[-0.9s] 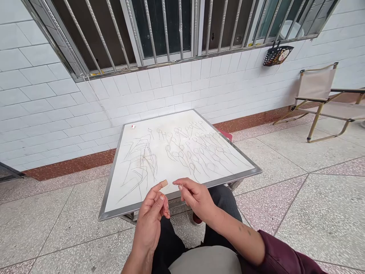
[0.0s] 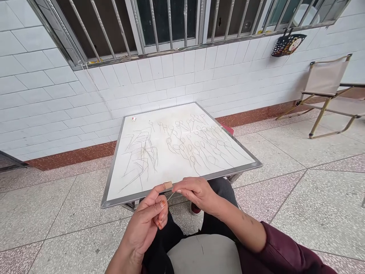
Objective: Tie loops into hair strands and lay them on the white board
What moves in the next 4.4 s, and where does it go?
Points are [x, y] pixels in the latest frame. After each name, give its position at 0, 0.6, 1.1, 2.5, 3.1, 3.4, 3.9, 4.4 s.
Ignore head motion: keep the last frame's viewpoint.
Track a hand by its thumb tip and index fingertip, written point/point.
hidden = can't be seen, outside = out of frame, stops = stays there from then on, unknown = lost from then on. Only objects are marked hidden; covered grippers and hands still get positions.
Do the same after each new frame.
thin brown hair strand: [171, 196] [167, 206] [167, 196] [174, 188] [176, 192] [176, 194] [176, 191] [179, 185]
left hand: [166, 198]/[171, 183] [161, 215]/[168, 194] [150, 198]/[151, 180] [170, 188]/[165, 171] [173, 193]/[173, 176] [174, 194]/[173, 175] [172, 191]/[169, 172] [175, 188]/[172, 172]
right hand: [178, 189]/[171, 194] [175, 195]/[168, 201] [178, 184]/[171, 187] [179, 186]/[175, 186] [182, 191]/[177, 194] [182, 193]/[177, 195] [180, 193]/[176, 189] [184, 184]/[179, 186]

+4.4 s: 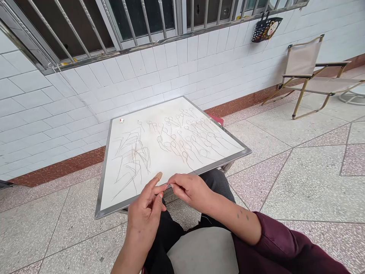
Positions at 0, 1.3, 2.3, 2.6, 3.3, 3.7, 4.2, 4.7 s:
thin brown hair strand: [168, 188] [166, 189] [161, 192] [161, 191] [162, 192] [160, 193] stops
left hand: [163, 192]/[159, 175] [163, 185]/[157, 170] [159, 185]/[153, 173] [159, 186]/[155, 174] [160, 183]/[152, 169] [159, 184]/[154, 172] [155, 184]/[151, 173] [155, 185]/[150, 172]
right hand: [174, 186]/[169, 188] [170, 190]/[167, 189] [167, 194]/[164, 193] [169, 195]/[163, 194] [167, 194]/[163, 194] [166, 196]/[162, 198] [165, 198]/[163, 202] [165, 202]/[165, 204]

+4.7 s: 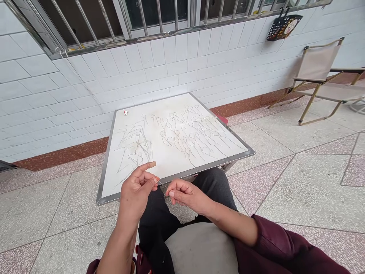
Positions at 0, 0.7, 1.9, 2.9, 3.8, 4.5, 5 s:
thin brown hair strand: [163, 185] [168, 188] [161, 191] [160, 195] [161, 188] [165, 192] [162, 190]
left hand: [160, 175]/[155, 163] [168, 182]/[165, 174] [144, 177]/[139, 171] [143, 179]/[138, 170] [156, 182]/[149, 169] [160, 185]/[153, 170] [159, 184]/[149, 172]
right hand: [169, 193]/[168, 195] [169, 187]/[167, 193] [176, 198]/[177, 206] [173, 185]/[169, 190] [165, 191]/[165, 199] stops

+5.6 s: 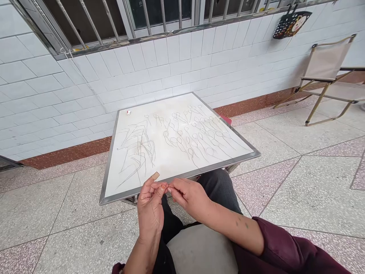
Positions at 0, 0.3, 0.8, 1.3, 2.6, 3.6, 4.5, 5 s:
left hand: [163, 185]/[156, 174] [161, 183]/[154, 172] [156, 182]/[149, 172] [160, 183]/[153, 173] [165, 185]/[160, 175] [165, 185]/[161, 175] stops
right hand: [170, 189]/[173, 197] [170, 190]/[169, 195] [174, 196]/[170, 197] [174, 194]/[174, 195] [171, 194]/[172, 195] [172, 192]/[172, 199] [173, 197]/[169, 201] [173, 196]/[169, 200]

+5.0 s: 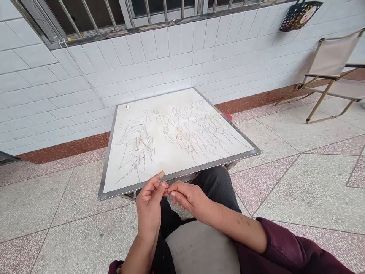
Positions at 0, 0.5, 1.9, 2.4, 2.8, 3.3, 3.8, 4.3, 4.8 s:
thin brown hair strand: [168, 190] [168, 191] [170, 189] [170, 188] [170, 189] [171, 190] [173, 186] [169, 180] [184, 158]
left hand: [165, 182]/[163, 173] [164, 183]/[162, 180] [162, 183]/[162, 184] [164, 184]/[164, 186] [164, 184]/[163, 187] [165, 185]/[165, 186] [165, 189]/[169, 187] [182, 194]/[186, 198] [202, 214]/[204, 222]
right hand: [173, 194]/[168, 197] [174, 196]/[170, 200] [174, 189]/[173, 195] [176, 191]/[170, 192] [176, 191]/[172, 195] [173, 193]/[172, 197] [175, 186]/[173, 184] [164, 175]/[159, 173] [179, 150]/[177, 154]

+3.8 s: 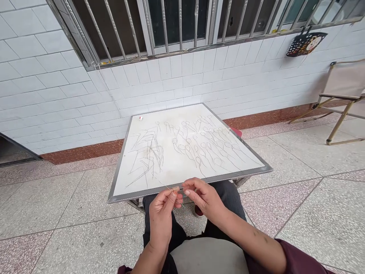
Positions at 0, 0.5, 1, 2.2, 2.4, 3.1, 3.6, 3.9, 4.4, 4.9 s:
thin brown hair strand: [181, 191] [179, 185] [193, 165] [189, 191] [183, 189] [162, 178] [158, 162] [160, 166] stops
left hand: [174, 192]/[178, 191] [190, 198]/[193, 204] [209, 222]/[210, 232] [187, 201]/[191, 203] [188, 201]/[194, 207] [166, 188]/[170, 197] [163, 186]/[167, 190] [163, 187]/[167, 189] [176, 192]/[178, 192] [187, 196]/[189, 198]
right hand: [184, 191]/[181, 189] [174, 179]/[170, 177] [189, 157]/[187, 162] [183, 171]/[182, 174] [176, 167]/[175, 169] [157, 161]/[158, 164] [156, 155]/[155, 158] [163, 152]/[161, 155] [191, 167]/[189, 168] [194, 157]/[191, 158]

